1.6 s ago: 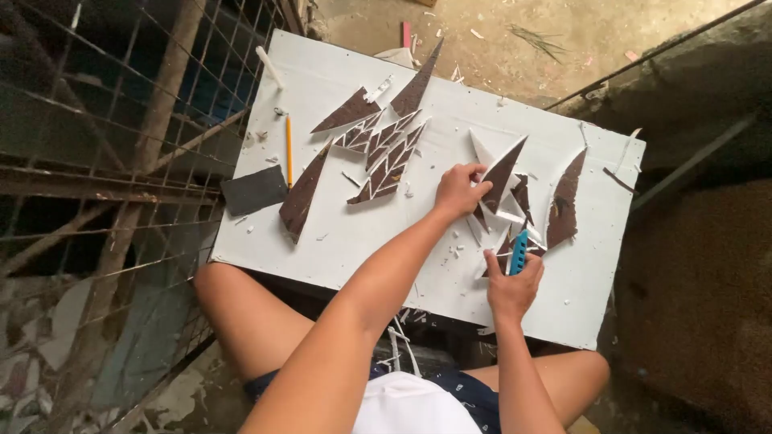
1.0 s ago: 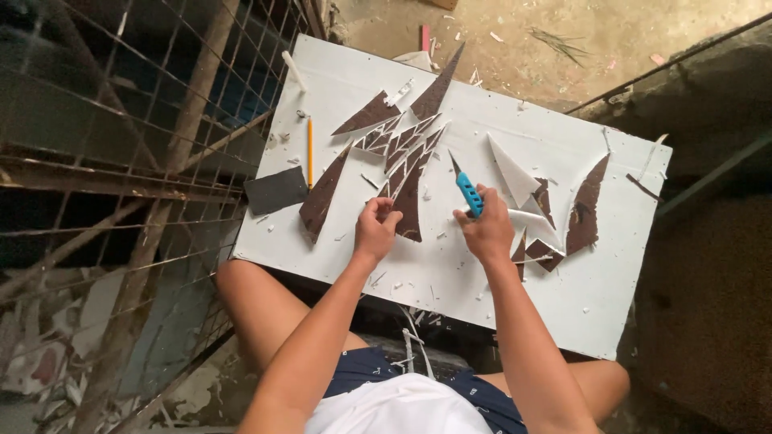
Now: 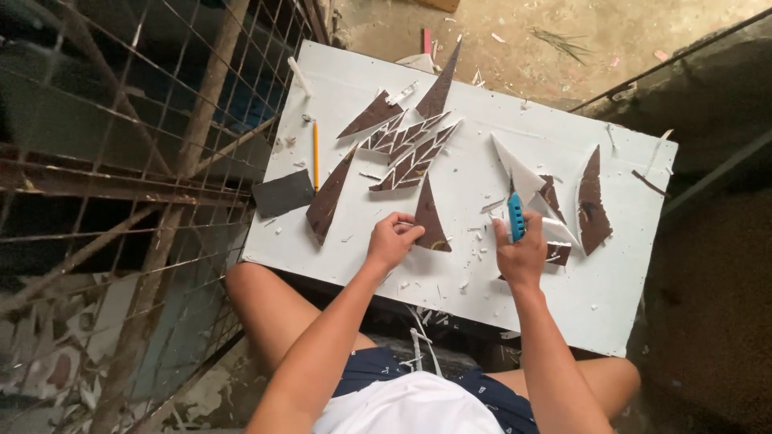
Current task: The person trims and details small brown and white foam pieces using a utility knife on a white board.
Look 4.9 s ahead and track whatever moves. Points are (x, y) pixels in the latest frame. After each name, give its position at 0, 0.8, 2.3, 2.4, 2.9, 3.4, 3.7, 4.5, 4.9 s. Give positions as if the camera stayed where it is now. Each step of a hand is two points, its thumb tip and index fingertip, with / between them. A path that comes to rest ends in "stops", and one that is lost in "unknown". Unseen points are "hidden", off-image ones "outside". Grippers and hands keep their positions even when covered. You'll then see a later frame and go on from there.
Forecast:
blue utility knife: (515, 216) (472, 223) (444, 216) (443, 218) (461, 246) (452, 244) (454, 244) (480, 234) (466, 225)
brown fin-shaped foam piece: (429, 222) (436, 210) stops
left hand: (423, 233)/(415, 225) (435, 217)/(432, 203) (439, 220)/(433, 199) (438, 219)/(432, 200) (437, 217)/(431, 199) (441, 220)/(434, 199) (440, 221)/(435, 199) (435, 220)/(432, 205) (433, 215)/(429, 205)
right hand: (497, 222)/(516, 221) (471, 243)/(478, 209) (452, 240)/(449, 212) (452, 246)/(448, 216) (467, 255)/(469, 227) (459, 249)/(458, 225) (460, 246)/(457, 223) (483, 239)/(489, 214) (472, 264)/(466, 226)

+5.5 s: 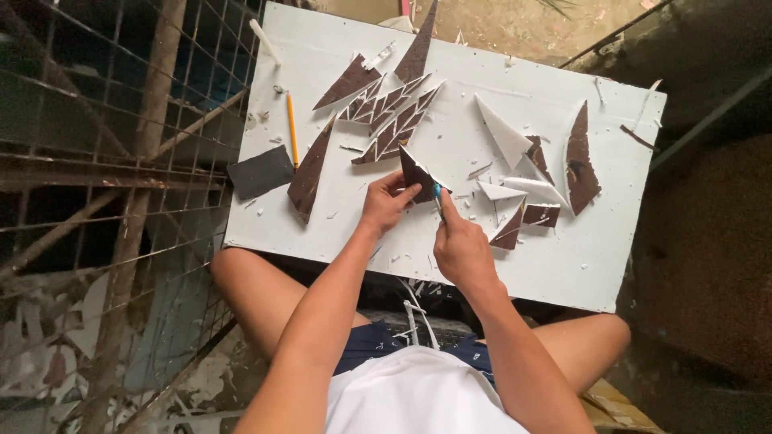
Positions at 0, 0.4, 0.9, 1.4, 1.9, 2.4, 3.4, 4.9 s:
blue utility knife: (438, 195) (438, 195) (441, 203) (449, 210) (447, 209) (444, 207) (458, 206) (444, 206)
right hand: (448, 226)/(441, 190) (448, 222)/(439, 189) (454, 231)/(444, 197) (454, 218)/(453, 194) (452, 215)/(450, 194) (449, 213)/(447, 191) (464, 233)/(462, 197) (458, 236)/(449, 204)

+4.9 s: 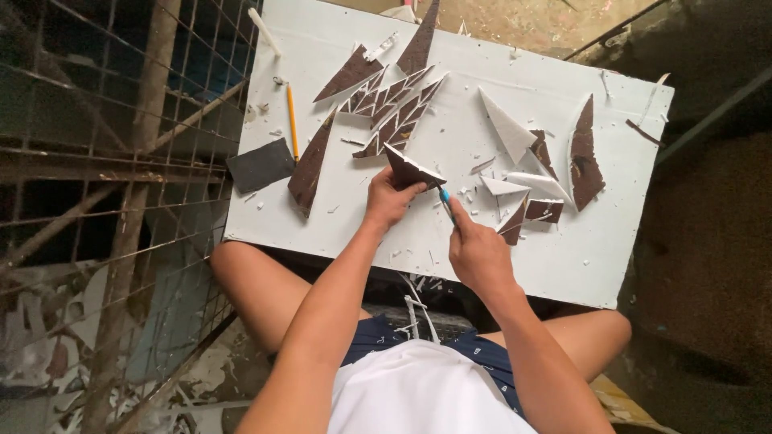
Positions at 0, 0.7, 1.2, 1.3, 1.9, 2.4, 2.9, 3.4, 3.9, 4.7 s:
blue utility knife: (446, 201) (454, 208) (451, 207) (458, 206) (542, 246) (462, 204) (445, 203) (443, 199) (442, 196) (436, 196)
brown fin-shaped foam piece: (410, 171) (404, 171) (406, 171) (411, 172) (455, 203) (408, 175) stops
left hand: (426, 186)/(414, 173) (426, 189)/(415, 177) (428, 189)/(416, 177) (429, 189)/(417, 175) (457, 225)/(449, 218) (395, 189)/(390, 179) (407, 183)/(400, 163) stops
right hand: (461, 232)/(451, 200) (462, 226)/(457, 199) (457, 220)/(455, 194) (464, 219)/(464, 194) (529, 260)/(540, 245) (467, 222)/(467, 195) (451, 215)/(448, 191) (449, 210)/(445, 187) (447, 207)/(443, 184) (448, 227)/(440, 194)

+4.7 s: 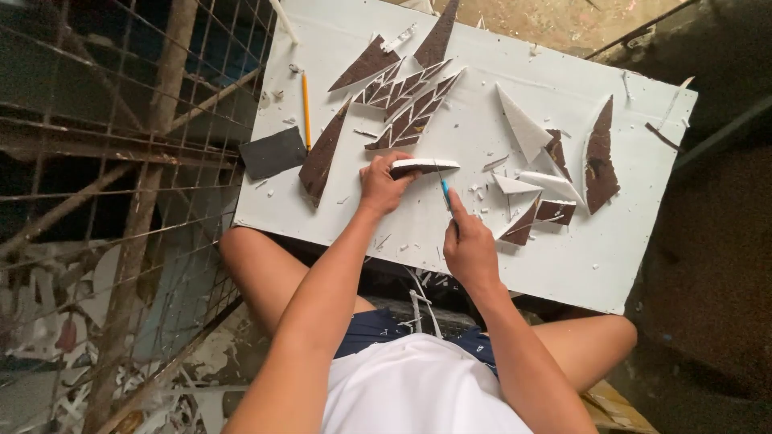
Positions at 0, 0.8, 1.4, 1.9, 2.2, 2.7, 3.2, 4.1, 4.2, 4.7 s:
blue utility knife: (446, 192) (456, 195) (425, 190) (422, 185) (421, 185) (442, 200) (438, 200) (514, 205) (510, 200) (477, 177)
brown fin-shaped foam piece: (420, 166) (418, 166) (416, 167) (417, 167) (416, 167) (418, 168) (417, 168) (413, 161) (420, 166) (439, 176)
left hand: (420, 175)/(411, 162) (414, 176)/(406, 160) (414, 177)/(407, 165) (415, 175)/(408, 166) (415, 174)/(407, 166) (416, 176)/(407, 168) (417, 177)/(408, 167) (413, 170)/(398, 146) (424, 176)/(409, 156) (431, 194)/(414, 162)
right hand: (457, 224)/(450, 190) (460, 219)/(459, 185) (438, 229)/(430, 191) (437, 224)/(429, 184) (436, 224)/(428, 184) (445, 220)/(448, 189) (441, 219)/(441, 193) (503, 218)/(505, 208) (497, 215)/(503, 207) (447, 188)/(467, 179)

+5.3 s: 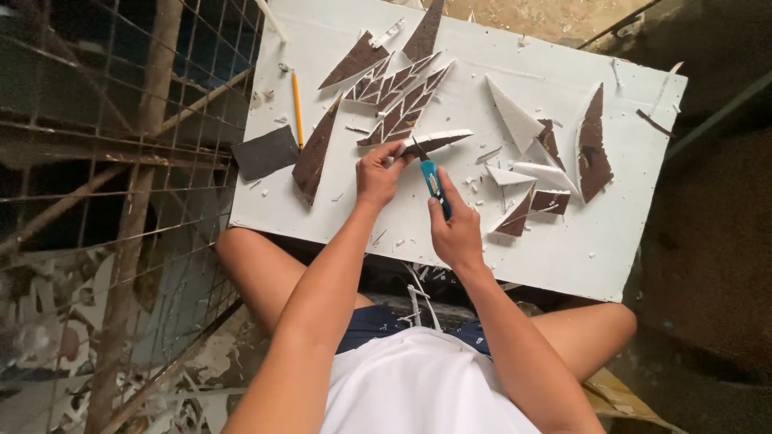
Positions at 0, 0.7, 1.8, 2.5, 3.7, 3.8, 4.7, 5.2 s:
blue utility knife: (434, 184) (432, 183) (422, 171) (496, 209) (538, 203) (535, 199) (528, 188) (488, 170)
brown fin-shaped foam piece: (431, 143) (429, 148) (430, 148) (457, 169) (505, 187) (502, 185) (495, 176) (460, 166)
left hand: (412, 159)/(405, 145) (414, 162)/(407, 148) (413, 161)/(407, 148) (448, 192)/(436, 178) (446, 135)/(444, 107) (444, 133)/(442, 105) (444, 141)/(455, 115) (458, 180)/(455, 168)
right hand: (434, 202)/(439, 170) (435, 202)/(436, 171) (439, 209)/(425, 173) (474, 216)/(485, 210) (510, 208)/(527, 203) (507, 205)/(524, 200) (499, 193)/(517, 188) (467, 183)/(481, 176)

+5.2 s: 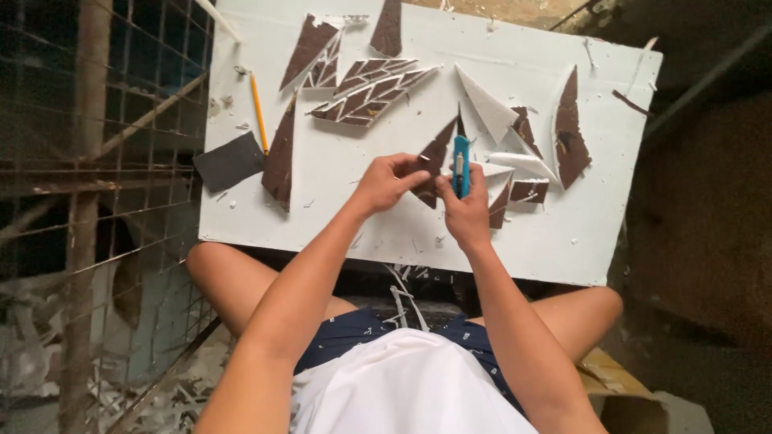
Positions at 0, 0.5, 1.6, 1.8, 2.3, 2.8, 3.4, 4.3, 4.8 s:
blue utility knife: (461, 164) (682, 327) (436, 142) (420, 149) (406, 149) (406, 145) (402, 142) (403, 146) (407, 166)
brown fin-shaped foam piece: (432, 162) (402, 132) (407, 154) (405, 150) stops
left hand: (431, 176)/(428, 163) (399, 144)/(394, 136) (401, 152)/(394, 156) (402, 154)/(392, 167) (398, 159)/(387, 148) (394, 162)/(390, 143) (397, 161)/(389, 149) stops
right hand: (440, 179)/(454, 170) (648, 314)/(647, 314) (436, 156)/(448, 124) (418, 167)/(426, 134) (410, 173)/(409, 138) (412, 169)/(409, 137) (407, 170)/(406, 134) (409, 176)/(408, 141) (413, 195)/(411, 160)

